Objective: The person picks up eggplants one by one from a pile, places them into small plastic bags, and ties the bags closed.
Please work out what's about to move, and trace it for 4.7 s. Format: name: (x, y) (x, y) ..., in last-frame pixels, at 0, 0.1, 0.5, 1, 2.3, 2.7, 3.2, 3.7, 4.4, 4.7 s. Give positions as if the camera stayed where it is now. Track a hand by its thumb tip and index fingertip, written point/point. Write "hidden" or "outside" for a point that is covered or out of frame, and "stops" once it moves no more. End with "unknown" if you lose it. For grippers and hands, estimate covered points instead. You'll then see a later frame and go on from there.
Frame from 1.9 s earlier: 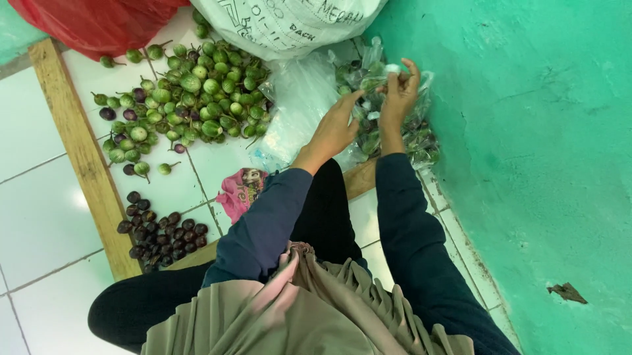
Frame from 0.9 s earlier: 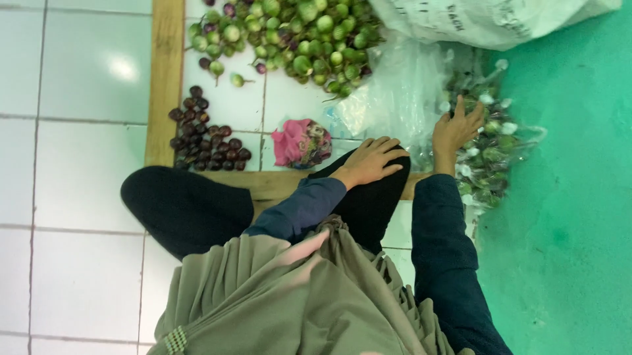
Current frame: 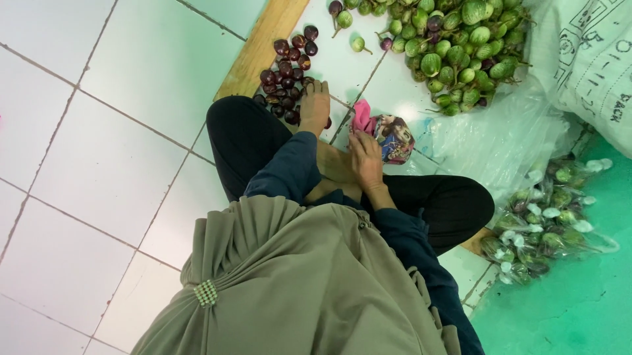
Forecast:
pink cartoon-print cloth: (385, 134) (385, 134) (389, 135) (385, 139) (394, 143) stops
left hand: (322, 98)/(323, 82) (323, 96)/(323, 86) (331, 102)/(331, 97) (366, 138)/(370, 123) (375, 141)/(373, 130) (369, 136)/(368, 127) (371, 136)/(371, 133) (363, 131)/(363, 126) (368, 134)/(368, 135) (371, 135)/(362, 128)
right hand: (352, 145)/(349, 134) (347, 149)/(344, 136) (352, 141)/(354, 122) (386, 134)/(397, 121) (376, 137)/(375, 127) (366, 140)/(369, 126) (372, 136)/(371, 124) (360, 140)/(364, 123) (365, 139)/(372, 125) (366, 140)/(369, 129)

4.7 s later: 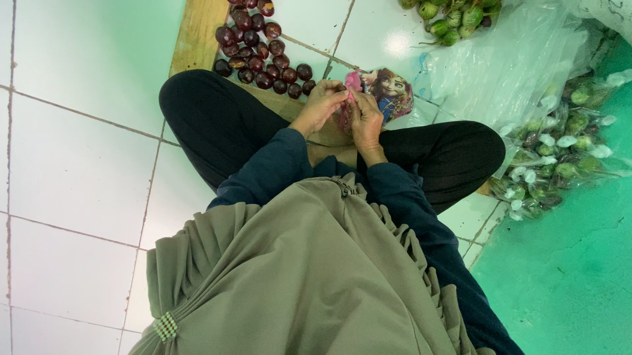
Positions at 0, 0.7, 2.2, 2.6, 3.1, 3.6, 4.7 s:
left hand: (353, 91)/(343, 83) (337, 88)/(341, 77) (353, 94)/(355, 83) (353, 90)/(353, 78) (352, 92)/(351, 81) (347, 90)/(350, 82) (345, 102)/(342, 65)
right hand: (348, 98)/(350, 85) (329, 111)/(335, 86) (350, 96)/(353, 74) (355, 92)/(357, 72) (353, 96)/(355, 75) (342, 100)/(342, 80) (346, 100)/(345, 90)

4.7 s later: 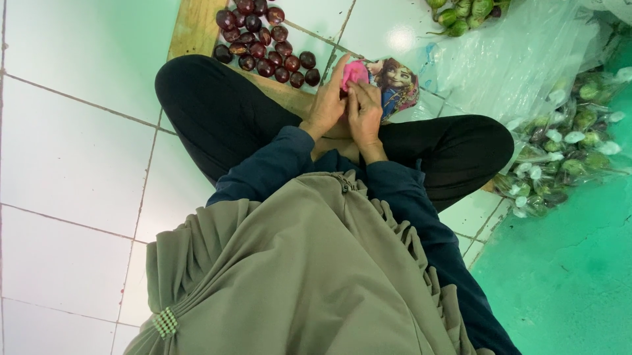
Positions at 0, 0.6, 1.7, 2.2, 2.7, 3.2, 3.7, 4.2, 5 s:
dark brown round fruit: (344, 93) (343, 93) (351, 90) (356, 90) (378, 82) (468, 74) (503, 82) (497, 78) (468, 71)
small clear plastic bag: hidden hidden hidden hidden hidden hidden (544, 52) (520, 51) (471, 29)
left hand: (349, 93)/(347, 55) (350, 94)/(346, 54) (350, 81)/(352, 79) (357, 85)/(355, 81) (379, 85)/(378, 74) (467, 71)/(482, 60) (481, 47)/(488, 32) (476, 57)/(473, 51) outside
right hand: (350, 90)/(349, 81) (351, 90)/(348, 81) (359, 86)/(359, 80) (367, 85)/(366, 80) (392, 85)/(395, 71) (477, 75)/(486, 61) (520, 82)/(523, 76) (517, 78)/(518, 72) (485, 66)/(480, 59)

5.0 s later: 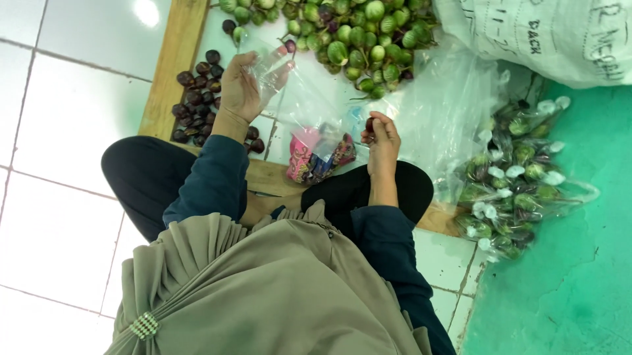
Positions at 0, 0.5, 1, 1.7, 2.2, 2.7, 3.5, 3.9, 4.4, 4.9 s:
pink cartoon-print cloth: (318, 155) (318, 155) (318, 155) (318, 155) (318, 155) (318, 155) (311, 153) (315, 151) (303, 133) (303, 133)
dark brown round fruit: (371, 125) (343, 123) (331, 95) (318, 124) (317, 117) (294, 99) (264, 75) stops
small clear plastic bag: (301, 94) (273, 99) (205, 84) (294, 109) (284, 104) (276, 101) (302, 69) stops
dark brown round fruit: (258, 145) (258, 145) (258, 145) (258, 145) (258, 145) (258, 145) (258, 145) (267, 135) (280, 121) (290, 126)
left hand: (253, 55)/(255, 59) (219, 72)/(222, 70) (156, 84)/(163, 90) (303, 130)/(301, 128) (297, 119)/(299, 115) (289, 114)/(293, 109) (236, 89)/(239, 81) (259, 135)/(254, 131) (283, 124)/(283, 111) (292, 129)/(294, 117)
right hand: (376, 119)/(372, 114) (327, 125)/(326, 127) (325, 90)/(318, 91) (309, 123)/(311, 114) (310, 123)/(317, 105) (297, 125)/(294, 111) (289, 145)/(302, 136) (293, 150)/(297, 135) (300, 119)/(301, 118) (291, 122)/(289, 116)

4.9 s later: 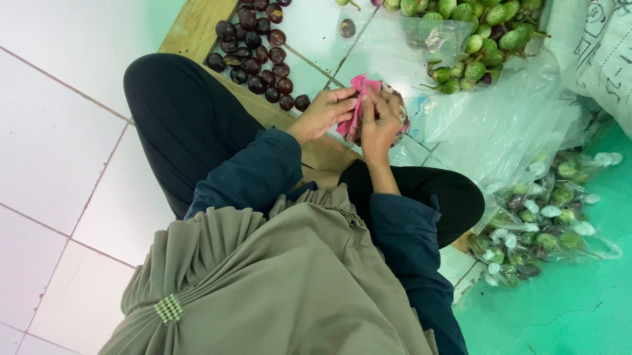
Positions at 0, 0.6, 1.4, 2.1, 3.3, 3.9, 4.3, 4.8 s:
right hand: (366, 95)/(365, 87) (367, 95)/(368, 85) (371, 92)/(369, 84) (374, 91)/(372, 83) (379, 90)/(373, 86) (370, 92)/(372, 88) (363, 93)/(366, 88) (375, 91)/(372, 92)

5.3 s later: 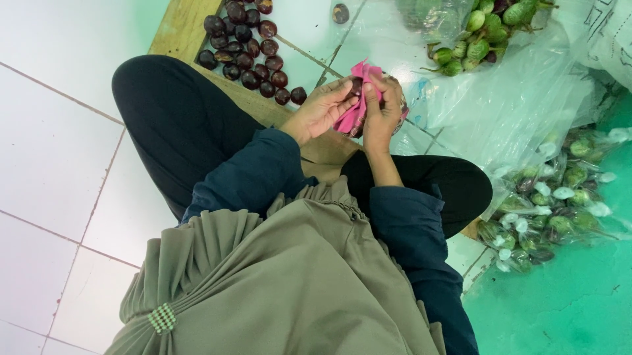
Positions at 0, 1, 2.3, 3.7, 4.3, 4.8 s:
pink cartoon-print cloth: (365, 100) (368, 98) (363, 102) (421, 121) (433, 112) (402, 113)
small clear plastic bag: (400, 22) (400, 22) (400, 22) (400, 22) (391, 28) (384, 36)
dark brown round fruit: (355, 87) (356, 94) (358, 93) (450, 75) (484, 70) (434, 76)
left hand: (350, 85)/(355, 79) (354, 94)/(357, 85) (359, 100)/(357, 82) (445, 75)/(448, 52) (442, 35)/(458, 10) (437, 56)/(431, 57)
right hand: (370, 84)/(370, 74) (369, 81)/(366, 75) (371, 79)/(369, 75) (451, 73)/(442, 75) (483, 73)/(477, 73) (425, 71)/(434, 68)

